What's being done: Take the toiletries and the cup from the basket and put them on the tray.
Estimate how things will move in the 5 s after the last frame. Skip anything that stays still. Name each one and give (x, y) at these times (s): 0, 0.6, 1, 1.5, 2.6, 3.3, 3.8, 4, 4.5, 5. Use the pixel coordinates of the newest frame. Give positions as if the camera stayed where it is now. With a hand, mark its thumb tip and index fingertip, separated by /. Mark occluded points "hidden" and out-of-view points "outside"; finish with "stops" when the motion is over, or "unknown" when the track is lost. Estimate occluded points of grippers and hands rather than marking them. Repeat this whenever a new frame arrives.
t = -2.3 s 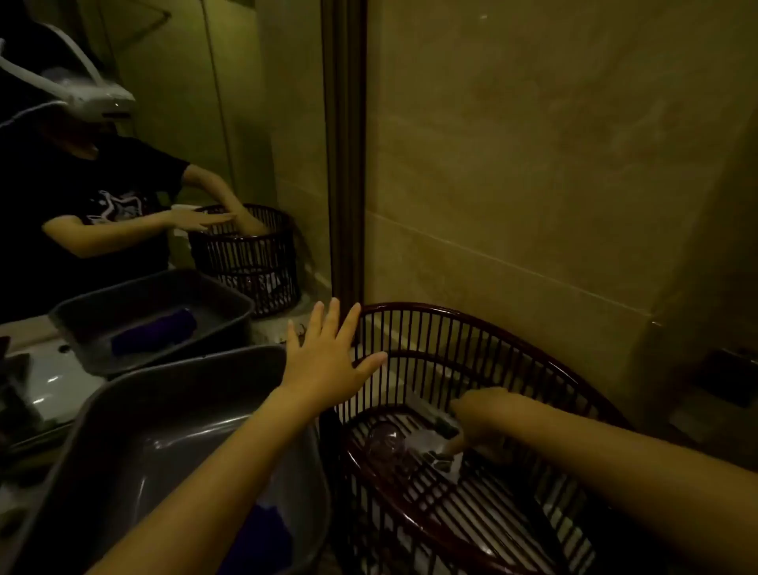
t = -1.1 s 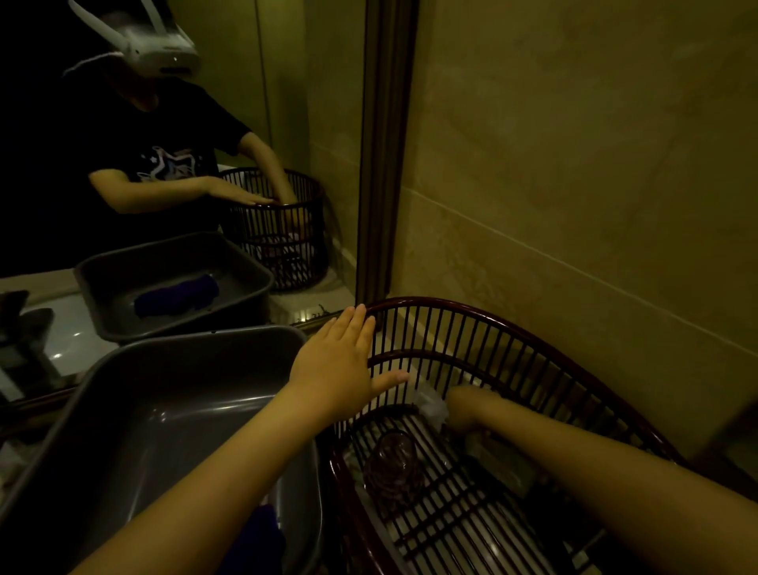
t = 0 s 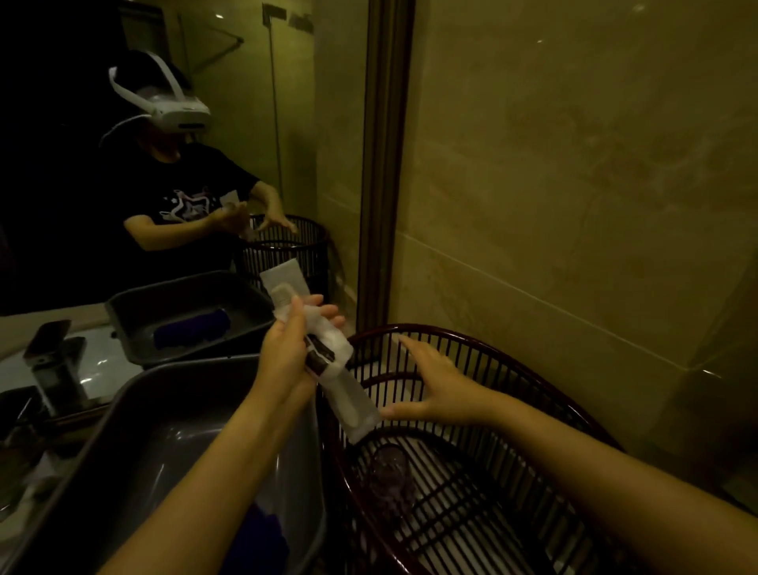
purple glass cup: (390, 477) (386, 470) (374, 421) (376, 341) hidden outside outside outside outside outside
long white comb packet: (322, 356) (274, 395) (259, 407) (264, 404) hidden hidden outside outside outside outside
small white toiletry sachet: (328, 350) (252, 390) (242, 407) (253, 403) hidden hidden outside outside outside outside
left hand: (299, 297)/(324, 300) (226, 327)/(237, 334) (212, 337)/(229, 343) (217, 326)/(246, 332) unknown
right hand: (380, 412)/(394, 332) (375, 505)/(386, 449) (366, 451)/(371, 410) (357, 363)/(371, 317) unknown

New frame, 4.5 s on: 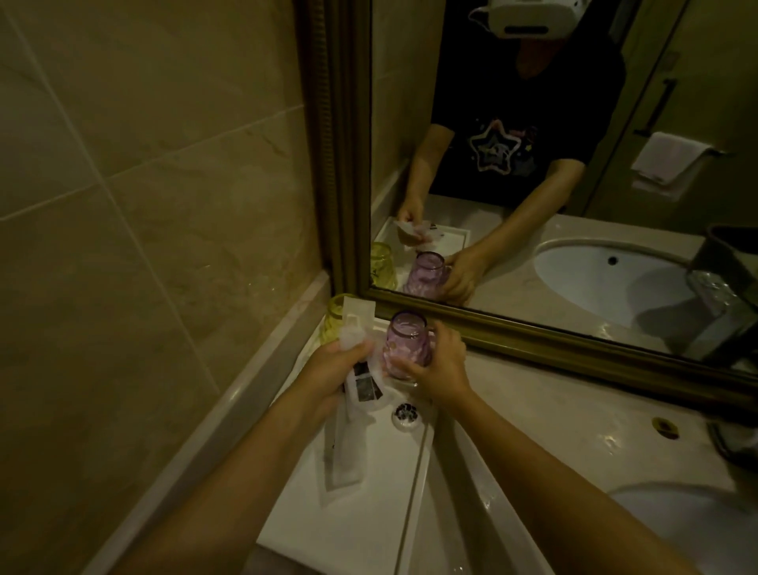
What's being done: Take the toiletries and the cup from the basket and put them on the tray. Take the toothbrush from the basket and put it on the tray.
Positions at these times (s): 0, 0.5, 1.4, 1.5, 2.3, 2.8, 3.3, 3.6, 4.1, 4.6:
long white comb packet: (351, 397) (344, 438) (310, 508) (309, 511) (356, 443) stops
small white toiletry sachet: (368, 385) (371, 410) (383, 506) (383, 511) (383, 511) (388, 508) (385, 509) (387, 507) (383, 518) hidden
left hand: (372, 344)/(378, 343) (377, 359)/(384, 352) (335, 470)/(346, 470) (353, 471)/(354, 460) (332, 484)/(328, 434) (405, 535)/(395, 490) outside/(389, 554) outside/(399, 539) (372, 488)/(359, 440) outside/(488, 507)
right hand: (391, 359)/(426, 324) (393, 345)/(382, 355) (402, 436)/(410, 424) (397, 415)/(401, 409) (389, 389)/(391, 382) (397, 434)/(400, 430) (406, 450)/(400, 449) (402, 445)/(401, 441) (416, 460)/(432, 425) outside

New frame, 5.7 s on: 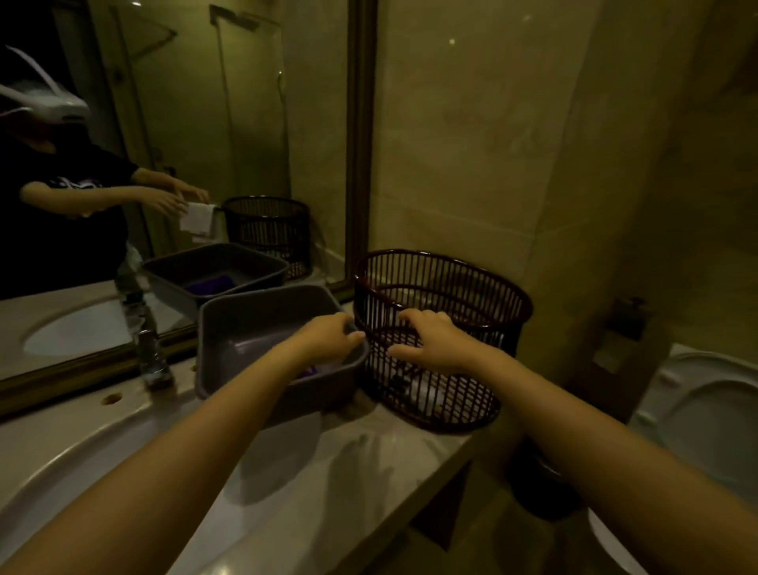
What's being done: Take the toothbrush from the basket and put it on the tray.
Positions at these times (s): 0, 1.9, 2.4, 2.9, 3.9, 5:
wrapped toothbrush packet: hidden hidden (404, 385) (405, 274) (300, 262) outside
wrapped toothbrush packet: hidden hidden (408, 386) (410, 273) (311, 259) outside

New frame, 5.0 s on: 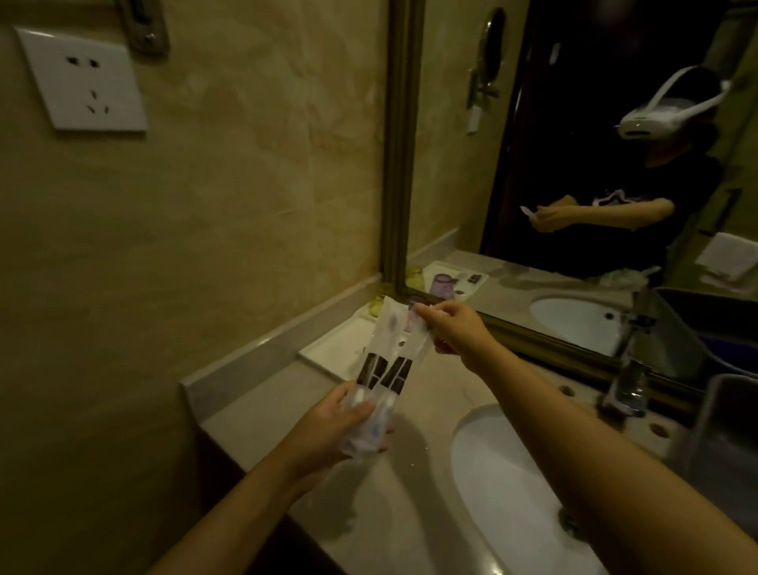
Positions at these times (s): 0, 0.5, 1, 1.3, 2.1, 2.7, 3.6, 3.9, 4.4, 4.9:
wrapped toothbrush packet: (373, 370) (350, 340) (353, 318) (352, 297) (344, 336) stops
wrapped toothbrush packet: (397, 375) (366, 344) (366, 323) (364, 301) (354, 341) stops
left hand: (377, 404)/(380, 390) (351, 379)/(355, 365) (354, 349)/(359, 346) (354, 333)/(359, 329) (334, 356)/(329, 356) (342, 359)/(339, 344) (330, 355)/(327, 346) (328, 353)/(324, 344) (346, 356)/(339, 344) (343, 358)/(339, 349)
right hand: (414, 303)/(421, 320) (386, 291)/(383, 301) (378, 275)/(376, 280) (368, 249)/(368, 253) (374, 315)/(374, 317) (375, 327)/(376, 316) (366, 325)/(370, 322) (368, 319)/(369, 318) (376, 315)/(376, 314) (382, 324)/(381, 324)

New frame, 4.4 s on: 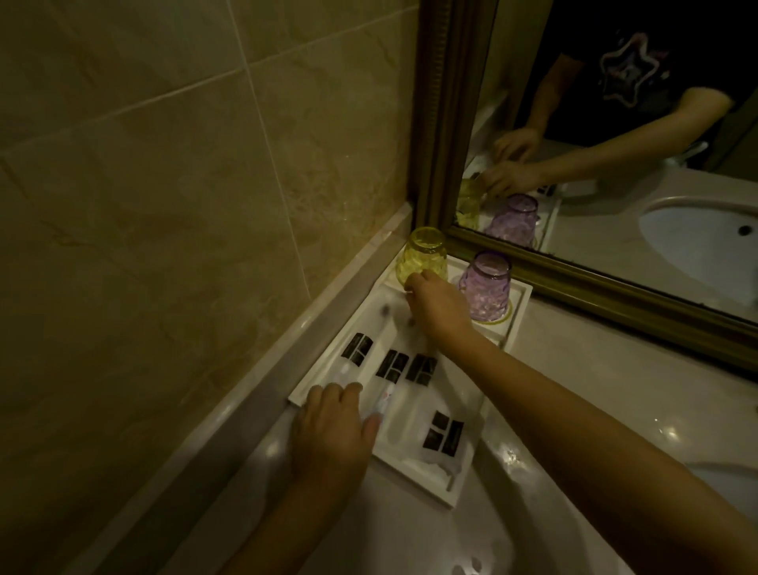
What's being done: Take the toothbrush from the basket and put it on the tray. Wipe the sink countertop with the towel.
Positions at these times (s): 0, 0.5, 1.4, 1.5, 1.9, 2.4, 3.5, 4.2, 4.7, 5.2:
small white toiletry sachet: (444, 434) (444, 434) (444, 434) (444, 434) (444, 434) (444, 434) (449, 435) (453, 471) stops
left hand: (382, 403)/(361, 371) (373, 400)/(361, 377) (402, 425)/(394, 399) (400, 425)/(391, 398) (385, 419)/(382, 399) (398, 418)/(395, 389) (441, 436)/(441, 417) (473, 438)/(465, 395) outside outside
right hand: (414, 291)/(411, 285) (425, 305)/(421, 302) (440, 320)/(443, 315) (441, 319)/(441, 316) (442, 321)/(438, 317) (435, 322)/(437, 307) (445, 432)/(454, 406) (517, 482)/(561, 435) outside unknown

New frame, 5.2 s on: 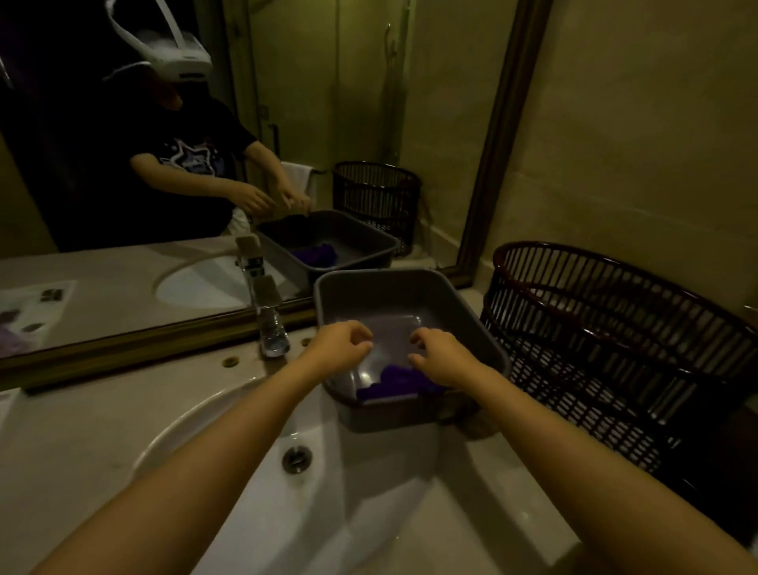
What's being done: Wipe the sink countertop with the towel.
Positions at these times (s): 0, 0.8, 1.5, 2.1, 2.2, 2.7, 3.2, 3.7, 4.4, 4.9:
purple towel: (399, 384) (410, 394) (412, 341) (341, 300) (291, 312) outside outside outside outside outside
left hand: (371, 341)/(371, 331) (401, 380)/(395, 363) (400, 327)/(409, 308) (328, 268)/(332, 259) (284, 267)/(286, 265) outside outside outside outside outside
right hand: (407, 357)/(409, 338) (425, 385)/(431, 373) (420, 315)/(414, 319) (336, 250)/(326, 252) (292, 250)/(278, 247) outside outside outside outside (2, 377)/outside

